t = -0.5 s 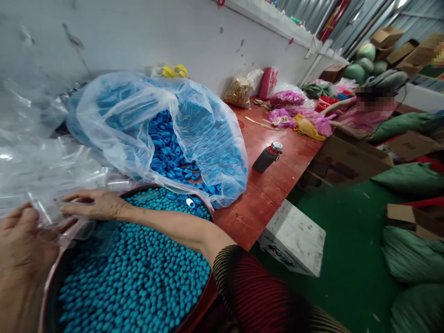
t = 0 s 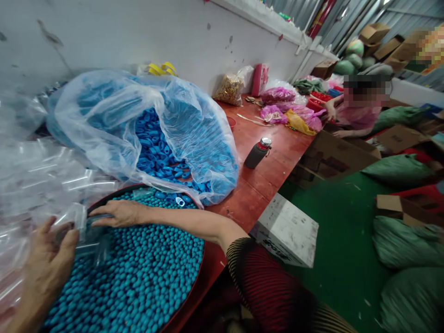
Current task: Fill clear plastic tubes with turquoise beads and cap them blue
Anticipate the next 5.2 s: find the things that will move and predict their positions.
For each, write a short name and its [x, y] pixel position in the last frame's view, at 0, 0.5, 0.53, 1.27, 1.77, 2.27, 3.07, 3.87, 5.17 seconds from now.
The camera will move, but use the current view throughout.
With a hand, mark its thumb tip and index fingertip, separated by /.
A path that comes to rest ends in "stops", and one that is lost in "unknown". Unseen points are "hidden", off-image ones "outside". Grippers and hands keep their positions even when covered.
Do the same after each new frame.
bunch of clear plastic tubes: [80, 231] [91, 237] [93, 237] [118, 251] [117, 268] [120, 263] [132, 273] [137, 275] [142, 274]
left hand: [81, 232]/[68, 216] [87, 238]/[74, 222] [89, 241]/[77, 226] [108, 266]/[105, 258] [104, 275]/[104, 273] [109, 282]/[115, 279] [141, 284]/[132, 271] [151, 287]/[139, 274] [152, 288]/[139, 258]
right hand: [91, 229]/[90, 219] [101, 231]/[106, 225] [103, 233]/[106, 227] [137, 245]/[122, 242] [125, 264]/[123, 263] [137, 255]/[123, 258] [140, 265]/[124, 268] [132, 255]/[118, 253] [96, 268]/[90, 268]

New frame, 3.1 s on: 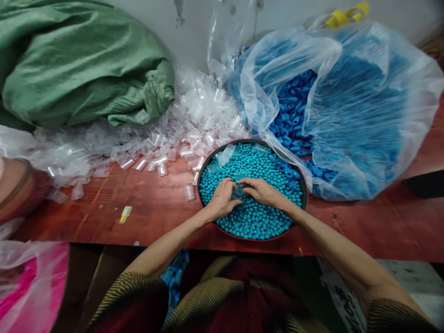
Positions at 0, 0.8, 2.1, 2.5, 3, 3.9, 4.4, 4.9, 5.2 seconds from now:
bunch of clear plastic tubes: [237, 191] [238, 195] [240, 197] [240, 196] [234, 189] [230, 188] [224, 185] [222, 183] [213, 184]
left hand: [239, 202]/[238, 190] [241, 209]/[239, 195] [242, 210]/[242, 187] [241, 208]/[240, 190] [236, 203]/[237, 187] [228, 194]/[230, 177] [224, 197]/[225, 174] [226, 196]/[224, 173] [210, 188]/[217, 177]
right hand: [243, 190]/[234, 185] [242, 181]/[235, 174] [226, 174]/[221, 172] [215, 177]/[219, 166] [240, 177]/[237, 179] [254, 166]/[249, 165] [258, 163]/[257, 163] stops

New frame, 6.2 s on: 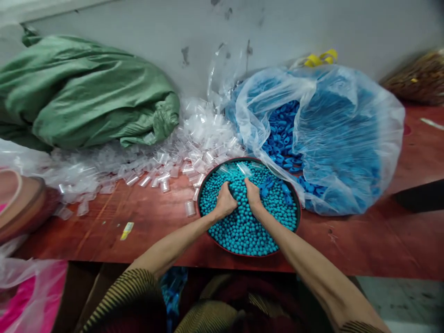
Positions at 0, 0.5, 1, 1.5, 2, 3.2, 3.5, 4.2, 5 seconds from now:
bunch of clear plastic tubes: [228, 195] [235, 193] [235, 194] [234, 201] [235, 201] [235, 199] [236, 202] hidden hidden
clear plastic tube: hidden hidden hidden hidden hidden [249, 208] [250, 214] [244, 212] [239, 220]
right hand: [247, 175]/[239, 182] [247, 179]/[243, 180] [237, 177]/[234, 181] [238, 184]/[241, 178] [237, 183]/[238, 185] [249, 206]/[245, 205] [248, 209]/[247, 207] [239, 208]/[244, 210] [250, 200]/[244, 194]

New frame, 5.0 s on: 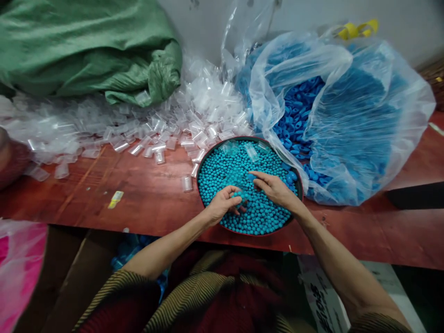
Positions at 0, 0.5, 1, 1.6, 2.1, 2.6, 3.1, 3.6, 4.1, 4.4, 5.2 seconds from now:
clear plastic tube: [241, 200] [239, 199] [238, 204] [240, 203] [242, 204] [230, 212] [152, 204] [147, 202] stops
blue cap: [251, 177] [242, 192] [241, 197] [239, 192] [241, 193] [228, 202] [155, 197] [145, 194] stops
left hand: [246, 198]/[240, 193] [244, 199]/[242, 185] [245, 200]/[244, 190] [244, 201]/[244, 184] [244, 197]/[243, 189] [234, 206]/[235, 198] [160, 198]/[154, 187] [233, 190]/[236, 183] [238, 188]/[236, 182] [239, 189]/[237, 183] [239, 192]/[237, 187]
right hand: [253, 181]/[247, 174] [248, 195]/[239, 193] [250, 203]/[242, 195] [231, 214]/[240, 182] [231, 210]/[240, 185] [220, 221]/[225, 191] [279, 182]/[278, 184] [256, 195]/[256, 195] [249, 186]/[243, 178] [266, 180]/[263, 170] [280, 174]/[269, 170]

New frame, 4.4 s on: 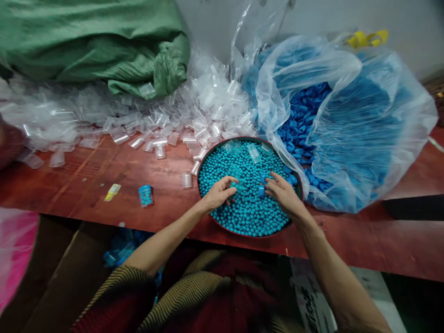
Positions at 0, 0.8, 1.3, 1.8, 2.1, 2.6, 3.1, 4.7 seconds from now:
clear plastic tube: [237, 188] [238, 190] [240, 191] [242, 192] [240, 193] [238, 195] [238, 196] [242, 203]
right hand: [267, 182]/[265, 172] [282, 177]/[271, 173] [276, 179]/[278, 178] [255, 193]/[255, 196] [247, 187]/[245, 187] [248, 192]/[243, 188] [247, 193]/[242, 191] [229, 207]/[244, 183]

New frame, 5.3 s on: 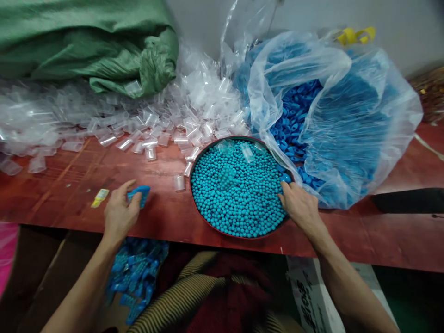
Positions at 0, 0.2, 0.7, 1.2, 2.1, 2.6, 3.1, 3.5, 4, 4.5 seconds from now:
clear plastic tube: hidden hidden [229, 182] [230, 185] [230, 188] [231, 192] [232, 203] [235, 200] [234, 205] hidden
blue cap: hidden hidden hidden [235, 182] [233, 182] [234, 185] [234, 196] [235, 188] [233, 193] hidden
left hand: [140, 191]/[136, 181] [165, 186]/[167, 177] [231, 188]/[232, 178] [230, 188]/[231, 179] [234, 188]/[233, 177] [236, 191]/[236, 177] [236, 201]/[237, 192] [236, 195]/[237, 180] [235, 197]/[235, 191] unknown
right hand: [280, 194]/[282, 191] [277, 195]/[276, 193] [255, 191]/[258, 189] [239, 189]/[235, 179] [238, 183]/[237, 186] [240, 189]/[236, 191] [243, 199]/[238, 189] [225, 212]/[235, 179] [220, 210]/[231, 186] [278, 177]/[278, 175]

